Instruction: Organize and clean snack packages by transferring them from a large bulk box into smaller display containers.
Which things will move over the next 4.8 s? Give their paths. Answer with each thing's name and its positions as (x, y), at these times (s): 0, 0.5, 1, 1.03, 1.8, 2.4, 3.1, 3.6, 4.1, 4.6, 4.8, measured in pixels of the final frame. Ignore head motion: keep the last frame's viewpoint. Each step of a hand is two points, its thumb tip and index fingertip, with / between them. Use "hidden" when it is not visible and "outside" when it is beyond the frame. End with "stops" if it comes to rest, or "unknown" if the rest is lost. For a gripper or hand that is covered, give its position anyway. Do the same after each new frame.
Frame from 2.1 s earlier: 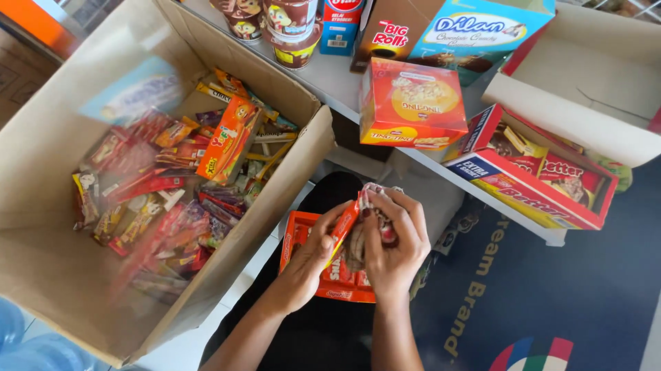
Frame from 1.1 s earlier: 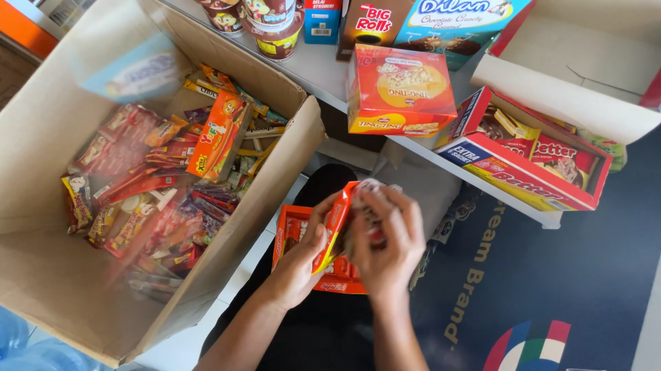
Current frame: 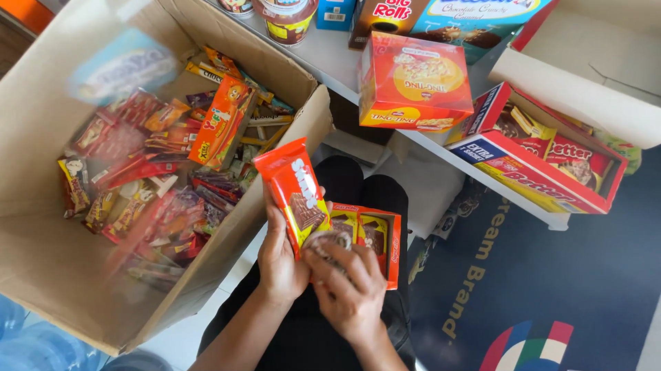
orange Snaps wafer packet: (296, 196) (338, 225) (337, 208) (337, 208) (343, 219) (347, 209) (313, 191) (321, 206) (343, 222) (336, 212) (344, 206)
checkered cleaning cloth: (328, 250) (374, 191) (367, 227) (371, 228) (383, 211) (375, 216) (330, 235) (355, 256) (388, 210) (341, 242) (341, 244)
left hand: (264, 209)/(277, 173) (310, 230)/(342, 187) (323, 228)/(328, 188) (321, 226)/(329, 190) (333, 231)/(351, 204) (324, 235)/(342, 187) (283, 229)/(302, 175) (296, 207)/(313, 180) (331, 215)/(339, 200) (282, 205)/(340, 199) (319, 219)/(339, 186)
right hand: (325, 268)/(315, 246) (363, 195)/(360, 177) (370, 221)/(374, 200) (372, 220)/(376, 201) (371, 218)/(377, 195) (368, 220)/(374, 198) (327, 244)/(328, 226) (357, 248)/(359, 228) (382, 213)/(387, 193) (325, 257)/(328, 241) (325, 254)/(323, 240)

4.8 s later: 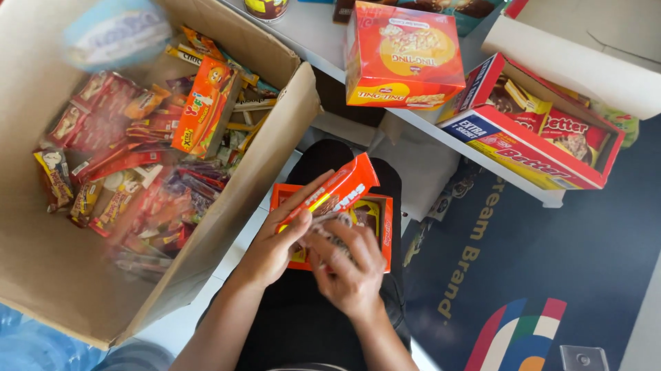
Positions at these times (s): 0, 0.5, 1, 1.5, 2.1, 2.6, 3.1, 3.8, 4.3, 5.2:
orange Snaps wafer packet: (333, 198) (334, 197) (317, 184) (330, 193) (327, 203) (334, 207) (334, 207) (325, 192) (333, 218) (304, 245)
checkered cleaning cloth: (330, 237) (333, 230) (325, 220) (369, 228) (365, 196) (367, 223) (333, 252) (325, 241) (342, 265) (373, 229)
left hand: (306, 212)/(328, 177) (302, 211)/(331, 180) (268, 201)/(311, 163) (287, 204)/(319, 166) (292, 215)/(325, 182) (307, 214)/(322, 190) (314, 206)/(326, 185) (292, 202)/(323, 182) (315, 208)/(318, 180) (305, 239)/(299, 198)
right hand: (315, 248)/(311, 234) (317, 239)/(314, 220) (315, 242)/(308, 219) (356, 228)/(358, 212) (365, 184)/(368, 163) (380, 202)/(386, 187) (341, 230)/(352, 210) (311, 253)/(309, 235) (335, 248)/(351, 225) (367, 219)/(377, 205)

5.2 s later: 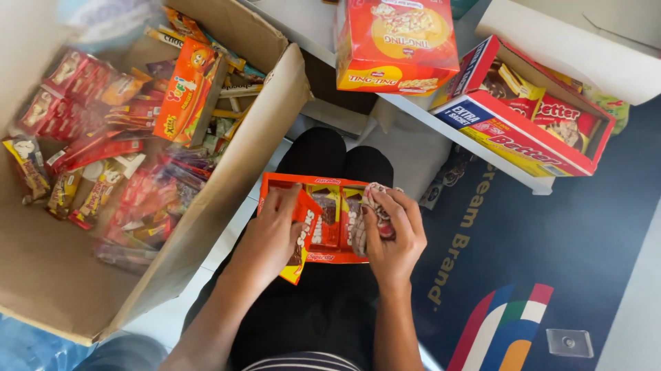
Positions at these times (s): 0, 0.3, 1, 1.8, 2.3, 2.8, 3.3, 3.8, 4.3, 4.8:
orange Snaps wafer packet: (302, 233) (306, 216) (295, 217) (292, 209) stops
checkered cleaning cloth: (373, 216) (362, 223) (359, 225) (352, 223) (343, 226) (303, 230) (313, 229) (362, 240) (343, 240) (304, 252)
left hand: (302, 227)/(296, 185) (310, 250)/(311, 223) (295, 236)/(312, 214) (295, 226)/(302, 194) (290, 229)/(309, 201) (266, 233)/(253, 208) (288, 226)/(278, 205) (327, 268)/(329, 264) (212, 234)/(209, 224) (200, 233)/(193, 198)
right hand: (367, 207)/(378, 192) (353, 216)/(361, 199) (351, 215)/(359, 200) (345, 215)/(351, 200) (336, 218)/(339, 201) (296, 249)/(275, 229) (307, 227)/(303, 203) (362, 218)/(364, 198) (340, 216)/(344, 198) (303, 246)/(309, 198)

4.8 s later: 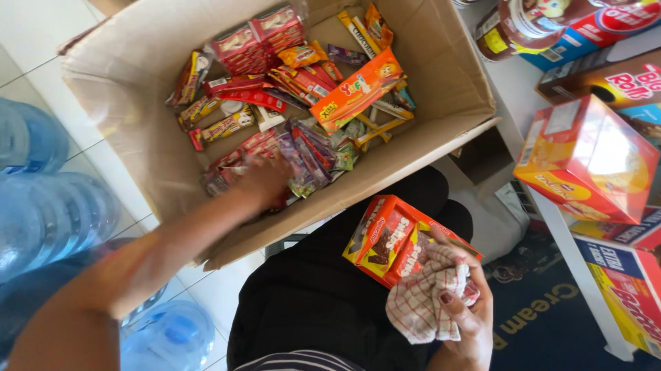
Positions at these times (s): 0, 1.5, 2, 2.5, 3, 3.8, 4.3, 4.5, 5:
orange Snaps wafer packet: (387, 241) (387, 241) (387, 241) (387, 241) (387, 241) (417, 235) (302, 104) outside hidden
checkered cleaning cloth: (430, 294) (429, 312) (423, 279) (463, 321) (484, 336) (525, 367) (547, 330) (521, 334) (499, 345)
orange Snaps display box: (409, 247) (409, 247) (409, 247) (409, 247) (419, 240) (466, 262) (376, 107) outside outside
left hand: (276, 199)/(286, 164) (296, 184)/(310, 173) (312, 139)/(316, 126) (346, 137)/(326, 123) (389, 230)/(366, 212) (439, 237)/(414, 206) (289, 114)/(303, 101) outside outside
right hand: (447, 293)/(447, 244) (413, 281)/(418, 266) (405, 290)/(413, 265) (411, 285)/(415, 273) (469, 293)/(471, 286) (528, 326)/(540, 323) (555, 308)/(563, 292) (534, 309)/(536, 294) (509, 322)/(513, 308)

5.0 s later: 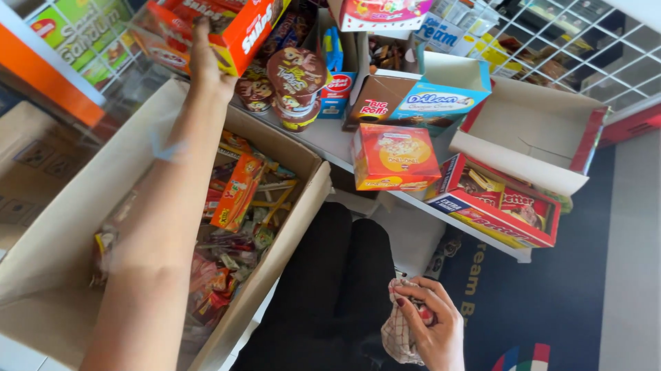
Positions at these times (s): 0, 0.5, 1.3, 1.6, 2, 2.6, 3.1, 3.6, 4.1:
checkered cleaning cloth: (404, 324) (418, 326) (443, 231) (484, 177) (519, 191) (411, 357) (392, 325) (376, 324) (387, 327)
orange Snaps display box: (212, 23) (230, 22) (259, 35) (259, 35) (259, 35) hidden hidden hidden hidden
empty red and white display box: (532, 129) (532, 129) (532, 129) (532, 129) (572, 122) (374, 280) (354, 288) stops
left hand: (199, 17)/(217, 17) (234, 3)/(230, 30) (250, 197)/(242, 169) (246, 255)/(240, 234) (270, 247)/(268, 231) (199, 247)/(192, 235) (157, 229)/(153, 217) (157, 227)/(154, 219) (145, 224)/(140, 225)
right hand: (402, 301)/(400, 289) (416, 301)/(416, 291) (428, 203)/(464, 165) (477, 145)/(513, 112) (545, 167)/(561, 161) (400, 330)/(402, 311) (379, 316)/(380, 285) (376, 309)/(376, 287) (401, 315)/(377, 283)

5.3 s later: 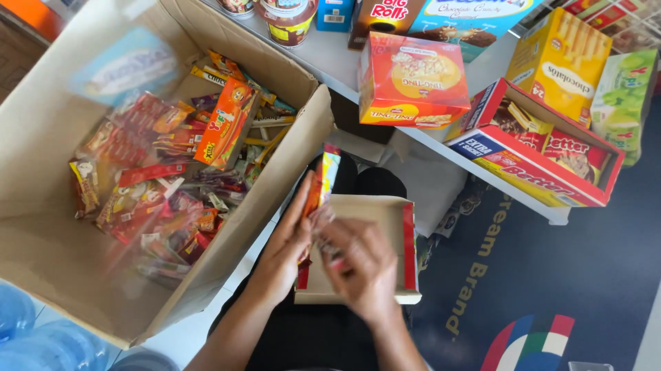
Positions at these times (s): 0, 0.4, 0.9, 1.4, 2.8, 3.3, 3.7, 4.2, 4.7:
checkered cleaning cloth: (330, 239) (357, 200) (363, 211) (334, 251) (336, 243) (398, 198) (360, 268) (351, 255) (352, 244)
yellow and red Beng-Beng bar: (321, 196) (326, 231) (329, 223) (313, 220) (310, 191) (356, 217) (332, 206) (349, 202) (333, 190)
left hand: (306, 220)/(309, 180) (315, 224)/(333, 194) (317, 229)/(330, 193) (298, 217)/(309, 199) (303, 188)/(296, 153) (353, 226)/(357, 192) (319, 205)/(320, 169) (333, 199)/(336, 165) (325, 175)/(344, 168)
right hand: (325, 248)/(323, 225) (360, 209)/(356, 182) (352, 229)/(348, 199) (329, 257)/(327, 231) (331, 255)/(319, 228) (385, 207)/(390, 181) (354, 271)/(351, 256) (341, 254)/(339, 241) (348, 256)/(335, 233)

